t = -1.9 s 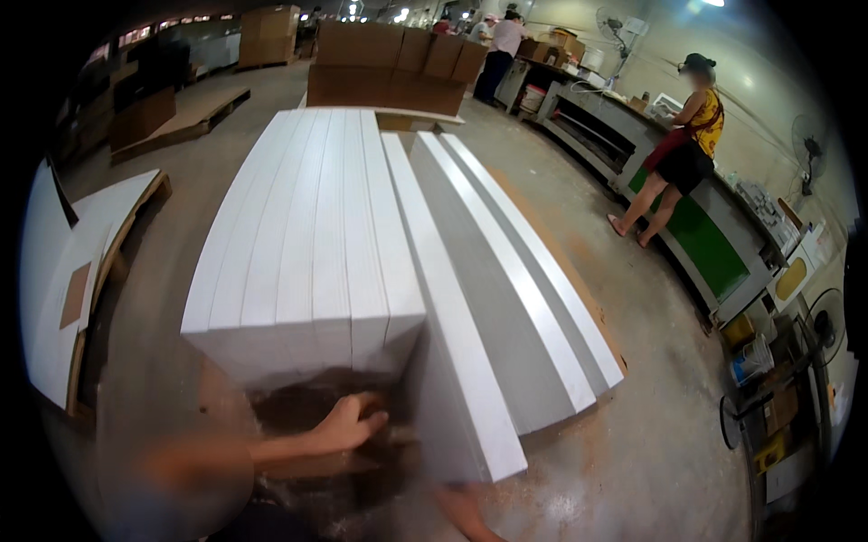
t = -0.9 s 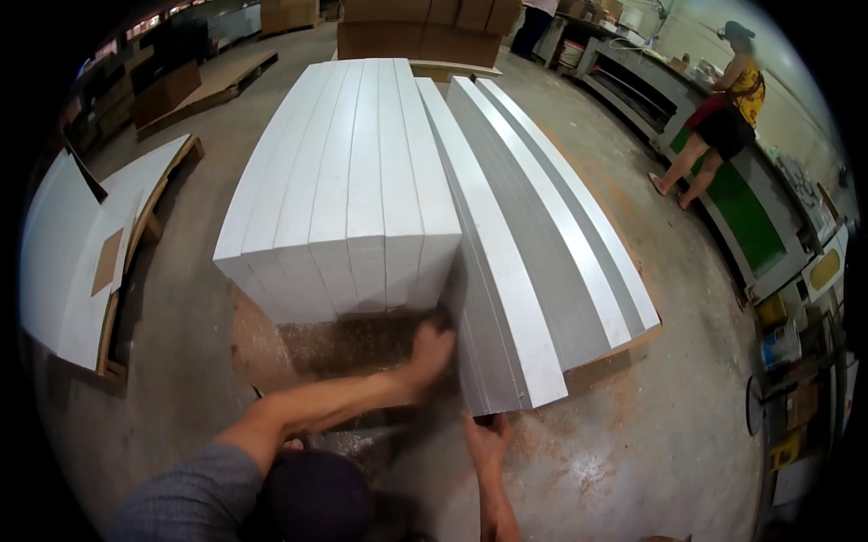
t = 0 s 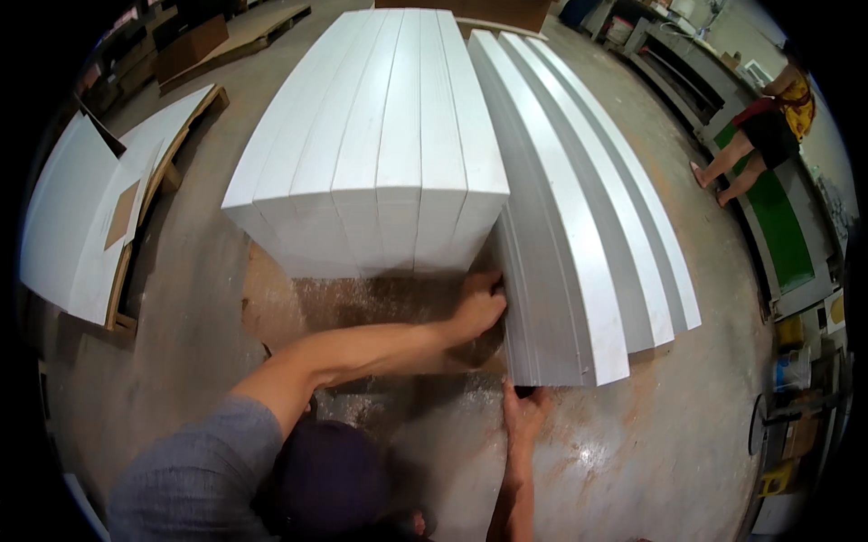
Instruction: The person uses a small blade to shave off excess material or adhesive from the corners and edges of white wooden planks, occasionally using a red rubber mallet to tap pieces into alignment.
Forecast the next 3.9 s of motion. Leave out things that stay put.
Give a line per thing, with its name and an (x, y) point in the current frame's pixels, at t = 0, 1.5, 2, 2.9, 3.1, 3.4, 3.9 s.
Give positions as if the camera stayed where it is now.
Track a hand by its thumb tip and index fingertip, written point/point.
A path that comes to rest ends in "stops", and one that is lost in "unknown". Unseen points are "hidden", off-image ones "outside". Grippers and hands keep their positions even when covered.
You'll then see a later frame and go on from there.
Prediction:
stack of white planks: (545, 224) (557, 193) stops
stack of white planks: (475, 122) (490, 167) (514, 190) (492, 138) (485, 135) (481, 127) (496, 226)
left hand: (497, 291)/(501, 279) (408, 321)/(423, 321) (404, 328)/(420, 329) (411, 324)/(425, 321) (414, 334)/(427, 327) (412, 330)/(424, 324) (407, 324)/(420, 320)
right hand: (506, 379)/(524, 372) (453, 294)/(474, 264) (461, 278)/(469, 262) (451, 272)/(483, 259) (450, 279)/(478, 267) (444, 272)/(476, 256) (463, 347)/(492, 339)

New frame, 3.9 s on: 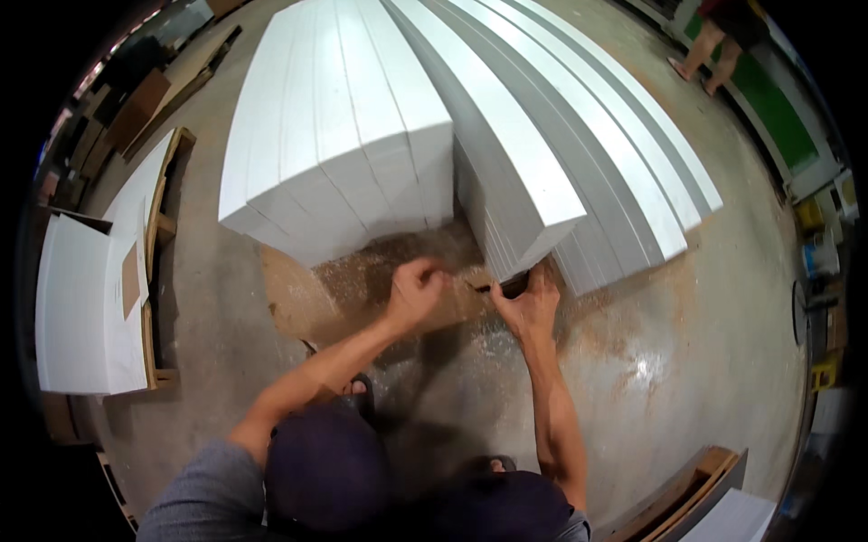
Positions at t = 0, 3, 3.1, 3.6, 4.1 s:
stack of white planks: (495, 149) (434, 211) (441, 217) (492, 141) (463, 73)
red rubber mallet: hidden outside outside outside (659, 500)
left hand: (438, 274)/(450, 267) (588, 224)/(543, 223) (576, 211)/(539, 211) (542, 285)/(575, 246) (504, 284)/(541, 249)
right hand: (499, 281)/(526, 265) outside outside outside (675, 489)/(663, 494)

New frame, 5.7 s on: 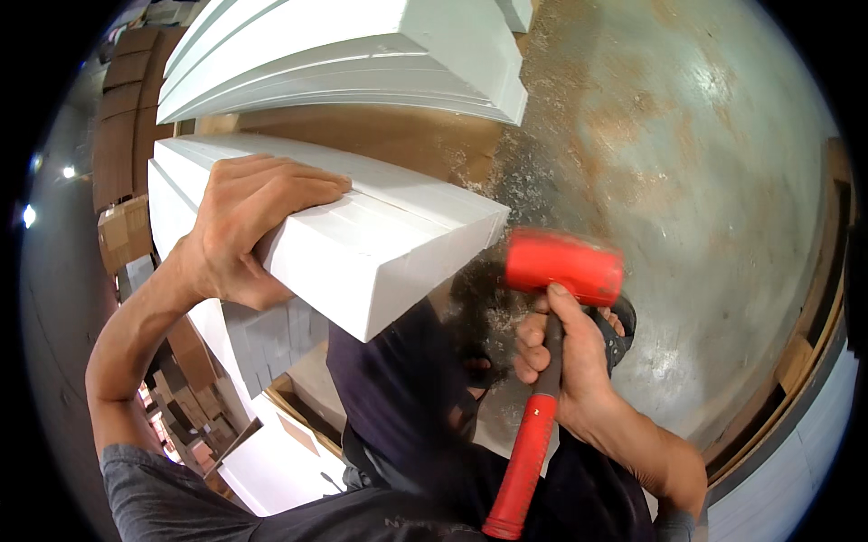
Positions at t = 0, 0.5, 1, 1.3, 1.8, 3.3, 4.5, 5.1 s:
stack of white planks: (339, 228) (344, 225) (343, 223) (343, 221) (341, 226) (343, 217) (308, 224) (354, 198)
red rubber mallet: (556, 318) (564, 319) (561, 320) (554, 316) (565, 324) (557, 317) (666, 256) (676, 255)
left hand: (306, 268)/(335, 196) (308, 271)/(340, 198) (305, 274)/(339, 199) (307, 270)/(338, 198) (304, 271)/(337, 198) (307, 274)/(336, 204) (313, 271)/(343, 193) (318, 358)/(271, 318)
right hand: (557, 281)/(543, 304) (557, 284)/(542, 306) (558, 282)/(535, 304) (550, 276)/(538, 296) (556, 289)/(545, 311) (553, 280)/(543, 303) (605, 281)/(642, 222) (443, 269)/(464, 190)

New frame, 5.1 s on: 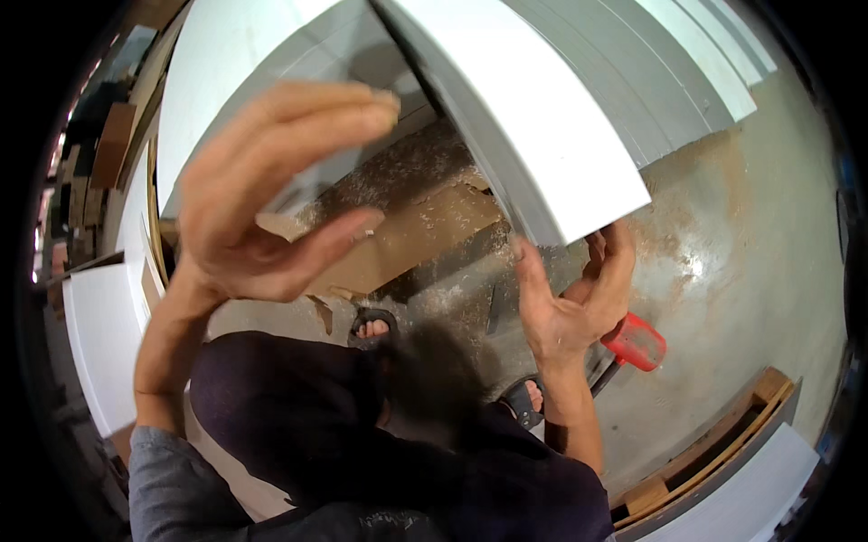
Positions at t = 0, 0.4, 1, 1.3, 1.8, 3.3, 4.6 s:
stack of white planks: (522, 115) (513, 101) (506, 110) (515, 104) (508, 90) (501, 104) (543, 132)
left hand: (357, 218)/(392, 118) (323, 240)/(338, 207) (325, 250)/(339, 218) (332, 254)/(347, 222) (355, 247)/(366, 218) (413, 247)/(416, 236) (417, 262)/(423, 255)
right hand: (532, 237)/(617, 201) (544, 224)/(616, 195) (548, 226)/(617, 193) (543, 227)/(615, 202) (544, 228)/(612, 204) (572, 211)/(572, 190) (518, 308)/(526, 294)

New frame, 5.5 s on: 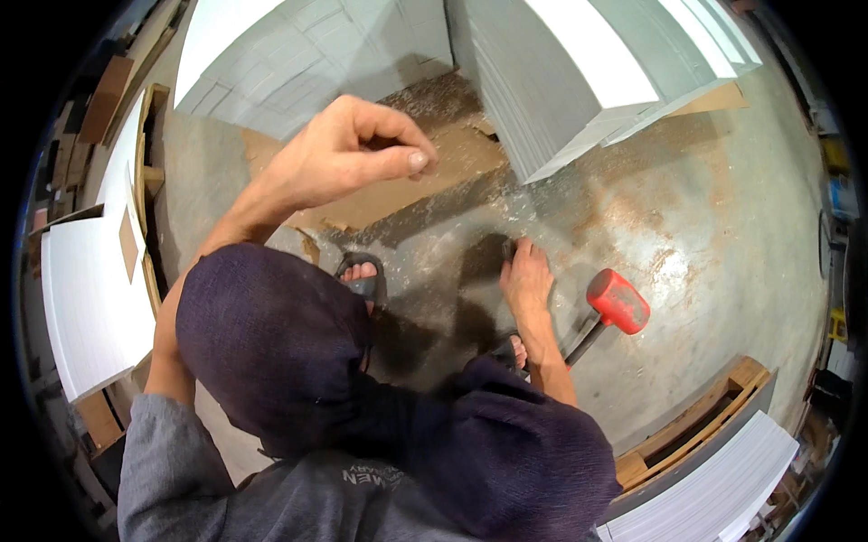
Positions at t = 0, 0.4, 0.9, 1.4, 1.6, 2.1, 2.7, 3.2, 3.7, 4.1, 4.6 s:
stack of white planks: (549, 75) (549, 75) (549, 75) outside outside outside outside outside (477, 4) (478, 9) (485, 2)
small metal blade: (509, 252) (521, 263) (538, 279) (677, 216) (741, 142) (731, 135) (712, 93) (711, 100) (663, 127) (682, 111) (691, 107)
left hand: (422, 165)/(425, 165) (418, 170)/(425, 169) (413, 38)/(443, 32) (608, 39)/(585, 34) (610, 61)/(573, 47) (590, 55)/(542, 41) (585, 52)/(546, 40) (584, 53)/(545, 39) (594, 55)/(551, 42) (589, 48)/(550, 46) (593, 46)/(550, 45)
right hand: (506, 266)/(516, 250) (507, 269)/(513, 259) (536, 272)/(535, 276) (664, 229)/(654, 241) (722, 156)/(706, 159) (678, 153)/(658, 158) (657, 112)/(631, 122) (654, 117)/(632, 126) (636, 144)/(611, 148) (637, 131)/(618, 135) (644, 119)/(622, 128)

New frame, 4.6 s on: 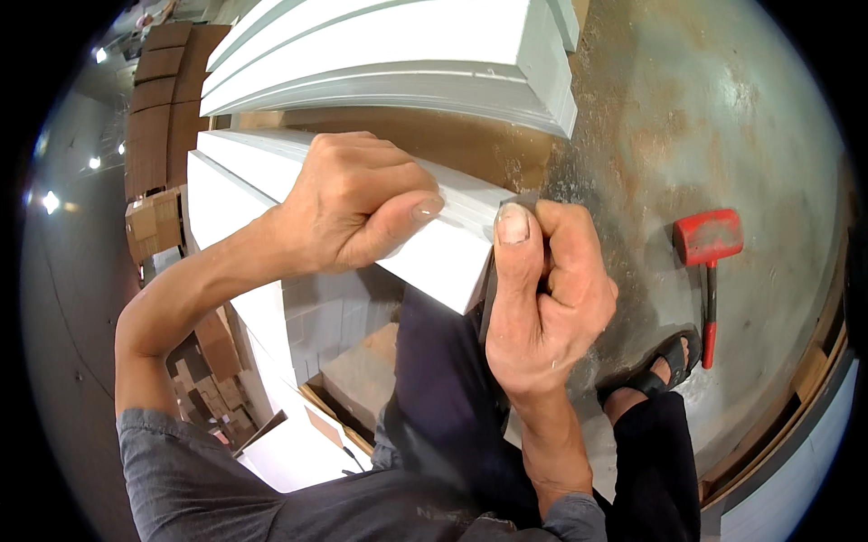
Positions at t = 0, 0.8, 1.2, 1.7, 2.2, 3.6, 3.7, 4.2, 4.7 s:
stack of white planks: (359, 203) (421, 206) (416, 208) (412, 201) (426, 209) (380, 204) (381, 205) (407, 202) (417, 204)
small metal blade: (517, 203) (586, 225) (544, 187) (538, 199) (575, 216) (541, 207) (543, 212) (556, 216) (560, 221)
right hand: (522, 206)/(523, 217) (587, 225)/(582, 235) (554, 194)/(545, 211) (545, 204)/(537, 215) (574, 217)/(566, 233) (550, 195)/(544, 203) (551, 198)/(545, 207) (556, 198)/(555, 207) (572, 210)/(566, 216)

